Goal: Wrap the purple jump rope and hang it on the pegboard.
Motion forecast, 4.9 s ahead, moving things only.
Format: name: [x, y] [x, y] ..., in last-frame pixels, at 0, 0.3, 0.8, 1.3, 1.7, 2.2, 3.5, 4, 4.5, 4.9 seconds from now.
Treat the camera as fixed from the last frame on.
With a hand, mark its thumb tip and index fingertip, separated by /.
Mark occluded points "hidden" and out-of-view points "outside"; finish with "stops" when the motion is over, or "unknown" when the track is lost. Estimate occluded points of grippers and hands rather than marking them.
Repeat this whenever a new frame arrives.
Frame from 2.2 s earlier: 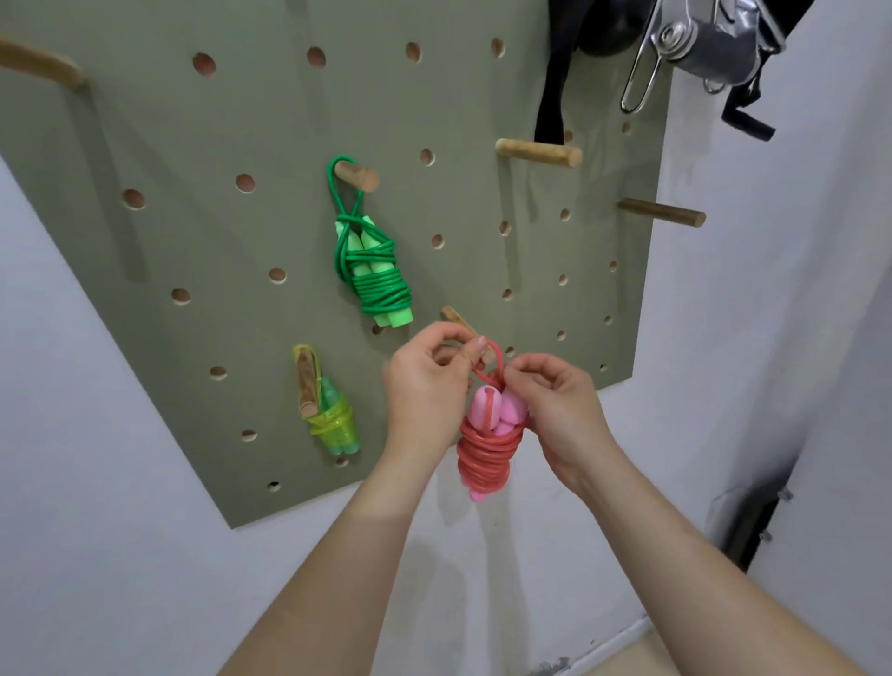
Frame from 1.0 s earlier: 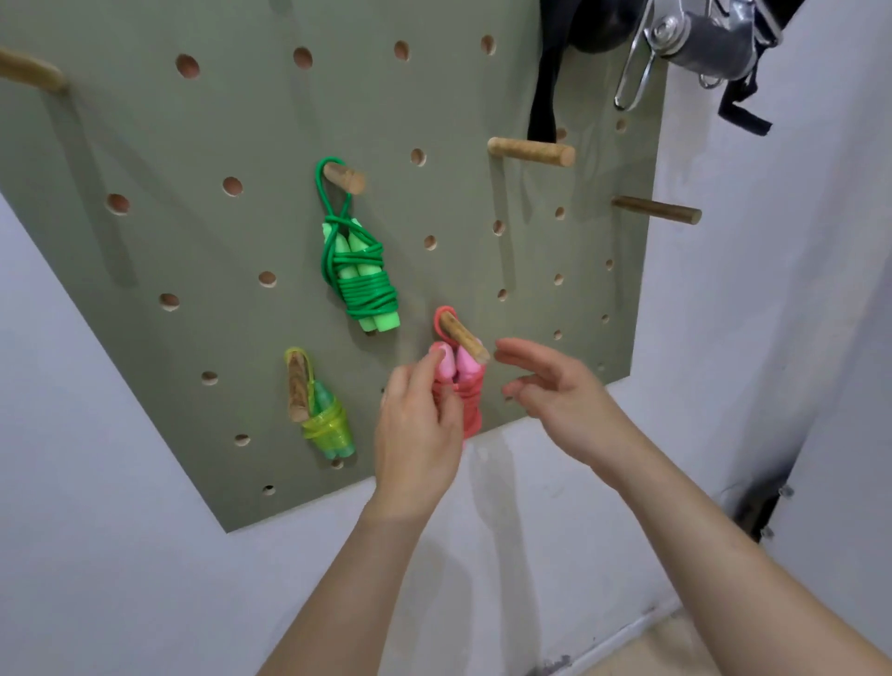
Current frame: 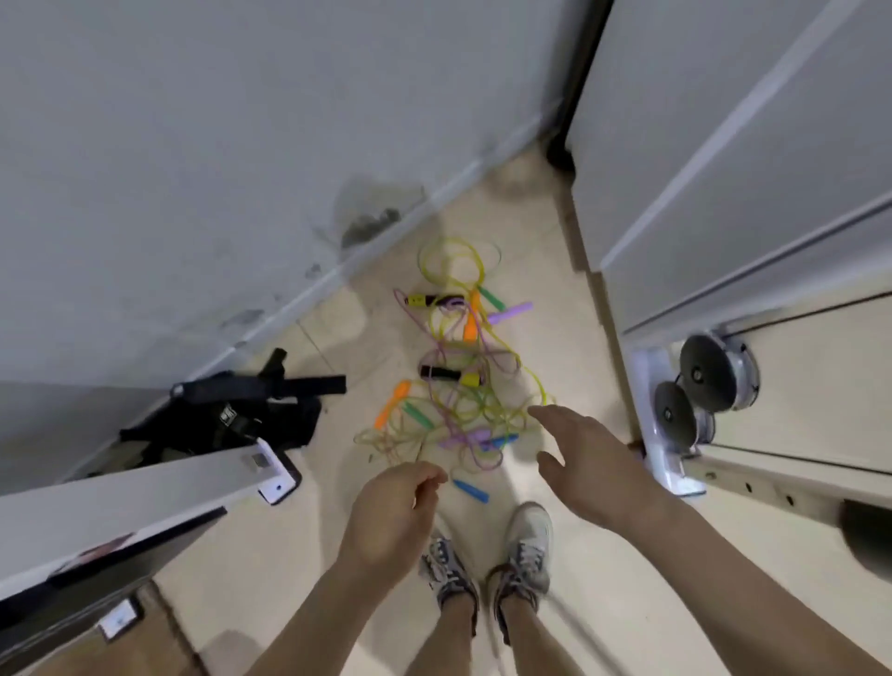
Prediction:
purple jump rope with yellow-black handles: [449, 355] [449, 355] [446, 386] [279, 338] hidden hidden outside outside outside outside
tan jump rope with blue handles: [453, 460] [453, 460] [453, 460] [65, 606] hidden hidden hidden hidden hidden hidden
left hand: [426, 485]/[447, 477] [465, 474]/[469, 455] [458, 454]/[466, 448] unknown
right hand: [542, 457]/[528, 407] [501, 471]/[496, 434] [478, 469]/[462, 452] [160, 454]/[118, 408] unknown

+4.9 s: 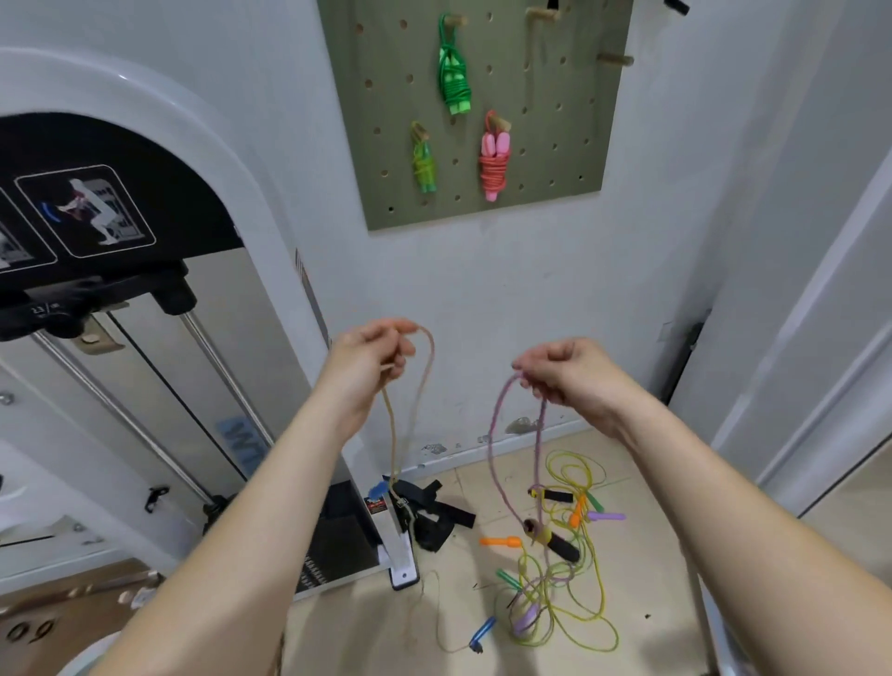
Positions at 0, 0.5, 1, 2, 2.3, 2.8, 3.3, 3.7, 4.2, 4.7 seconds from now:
purple jump rope with yellow-black handles: [530, 481] [499, 425] [480, 433] [468, 415] [428, 448] [427, 463] [488, 451] [481, 478] [463, 481] [489, 482]
tan jump rope with blue handles: [400, 467] [424, 629] stops
left hand: [391, 335]/[415, 333] [514, 494]/[531, 455] [458, 276]/[492, 265] [498, 409]/[488, 381] [412, 365]/[411, 414] [356, 273]/[406, 309] [514, 500]/[531, 512] [425, 295]/[461, 319] [378, 262]/[405, 285] [409, 440]/[418, 460]
right hand: [522, 369]/[516, 372] [515, 289]/[507, 242] [452, 468]/[454, 385] [451, 239]/[467, 256] [481, 270]/[431, 314] [444, 462]/[434, 494] [473, 216]/[461, 245] [476, 369]/[445, 388] [435, 455]/[426, 494] [495, 347]/[468, 380]

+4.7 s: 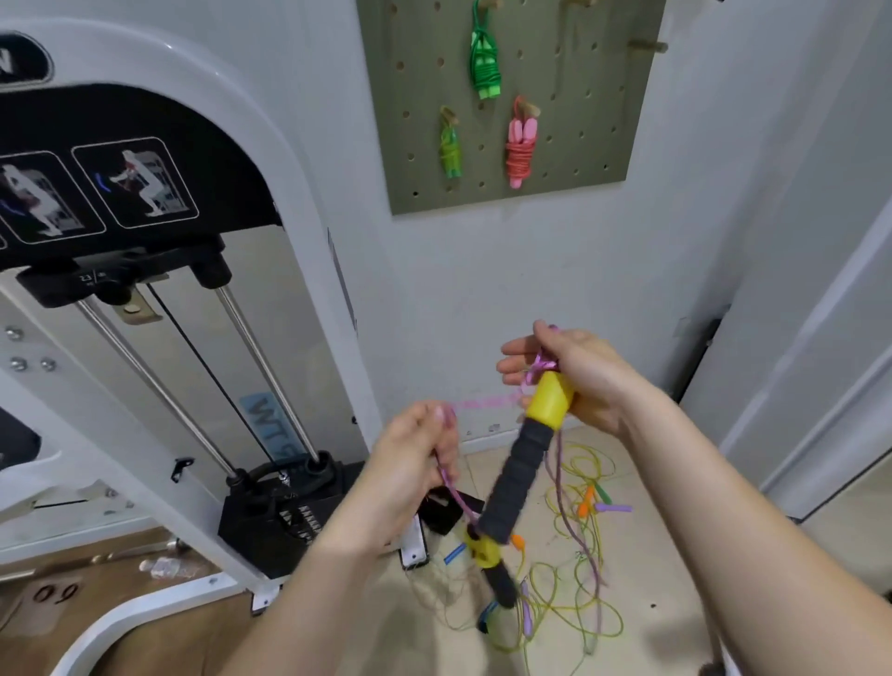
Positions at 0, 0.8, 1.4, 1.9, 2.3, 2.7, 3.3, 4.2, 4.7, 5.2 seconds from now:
purple jump rope with yellow-black handles: [523, 453] [510, 446] [511, 465] [510, 475] [527, 475] [547, 477] [595, 452] [563, 460] [548, 481] [558, 417]
left hand: [445, 411]/[455, 429] [490, 268]/[485, 272] [497, 394]/[511, 417] [533, 436]/[513, 419] [515, 404]/[518, 425] [531, 406]/[530, 438] [539, 368]/[547, 399] [566, 467]/[565, 459] [574, 450]/[568, 446] [518, 419]/[537, 428]
right hand: [530, 324]/[502, 356] [453, 424]/[470, 399] [519, 343]/[504, 390] [525, 382]/[503, 396] [521, 439]/[510, 453] [519, 488]/[515, 467] [588, 490]/[564, 470] [620, 472]/[582, 441] [624, 472]/[570, 447] [569, 480]/[574, 444]

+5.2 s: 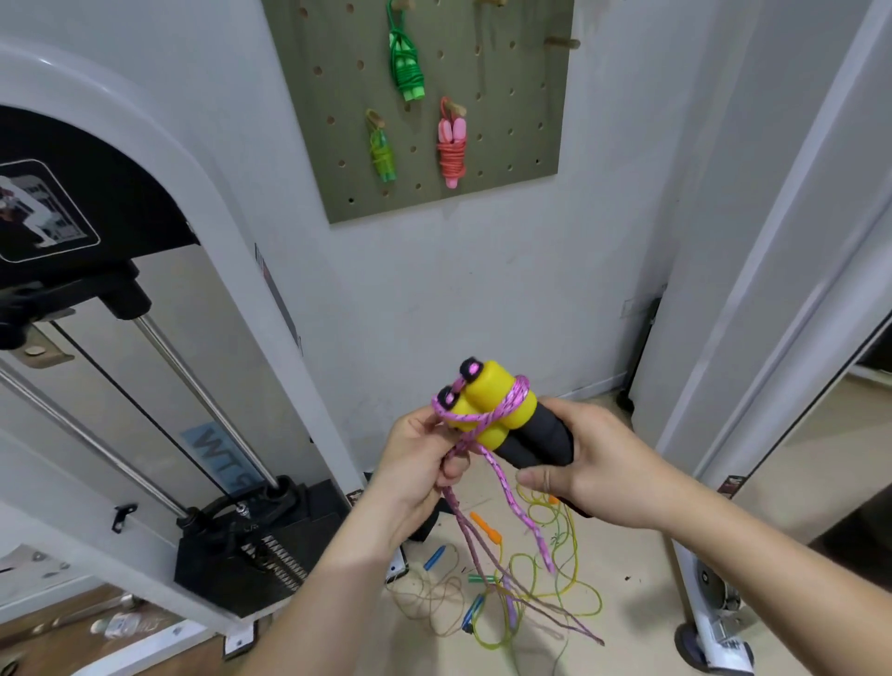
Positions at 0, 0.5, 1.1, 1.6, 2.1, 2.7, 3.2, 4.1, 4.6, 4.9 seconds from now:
purple jump rope with yellow-black handles: [499, 415] [507, 409] [454, 480] [468, 377] [467, 395] [456, 491] [430, 425] [454, 407] [437, 485] [417, 487]
left hand: [463, 422]/[479, 429] [430, 476]/[467, 457] [472, 427]/[450, 432] [450, 413]/[451, 435] [424, 462]/[451, 449] [466, 456]/[466, 454] [422, 461]/[436, 478] [434, 455]/[429, 449] [454, 446]/[463, 438] [435, 443]/[441, 446]
right hand: [514, 478]/[516, 441] [547, 444]/[547, 425] [522, 455]/[486, 449] [492, 430]/[495, 400] [509, 419]/[504, 406] [505, 456]/[498, 452] [470, 455]/[498, 442] [485, 428]/[512, 408] [475, 506]/[473, 441] [438, 440]/[474, 456]

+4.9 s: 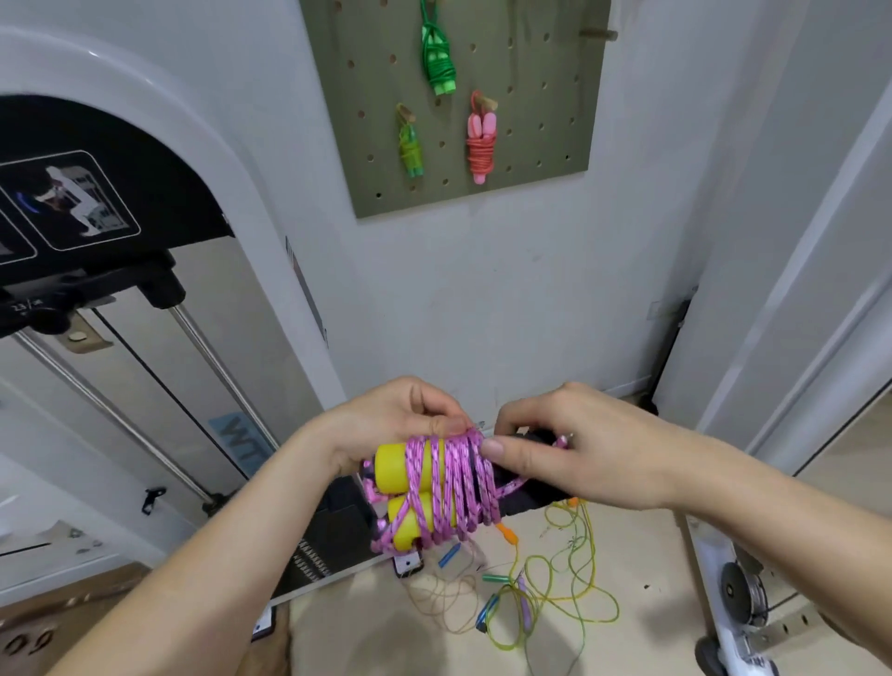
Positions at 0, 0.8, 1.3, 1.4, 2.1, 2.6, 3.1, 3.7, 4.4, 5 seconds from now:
purple jump rope with yellow-black handles: [449, 485] [476, 401] [474, 455] [464, 483] [459, 408] [483, 368] [478, 448] [519, 395] [442, 468] [436, 427]
left hand: [465, 441]/[472, 444] [450, 509]/[462, 465] [485, 443]/[463, 448] [492, 454]/[471, 452] [413, 447]/[414, 452] [479, 450]/[463, 467] [458, 415]/[456, 403] [432, 450]/[431, 446] [429, 439]/[434, 416] [463, 401]/[445, 380]
right hand: [474, 439]/[508, 456] [488, 424]/[524, 408] [501, 418]/[512, 447] [492, 428]/[506, 457] [528, 365]/[532, 396] [544, 326]/[561, 356] [517, 381]/[559, 401] [567, 372]/[575, 392] [481, 422]/[505, 433] [407, 445]/[442, 401]

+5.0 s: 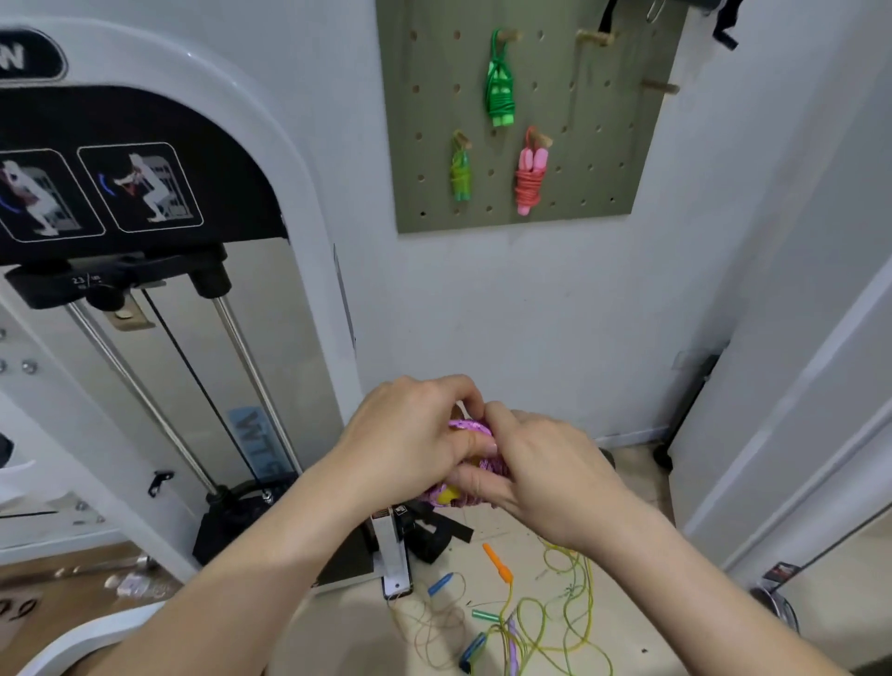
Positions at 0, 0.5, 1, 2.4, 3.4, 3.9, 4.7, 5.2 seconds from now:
purple jump rope with yellow-black handles: [471, 457] [546, 453] [583, 468] [817, 476] outside outside [840, 469] [817, 441]
left hand: [503, 434]/[485, 410] [499, 421]/[505, 410] [511, 424]/[517, 468] [762, 417]/[798, 408] [889, 408]/[811, 363] outside [838, 423]/[840, 416] [811, 443]/[817, 423]
right hand: [443, 472]/[478, 430] [542, 442]/[540, 417] [586, 422]/[560, 426] [827, 426]/[767, 425] [837, 426]/[825, 460] [844, 423]/[814, 433] [844, 412]/[797, 380] [811, 418]/[815, 367]

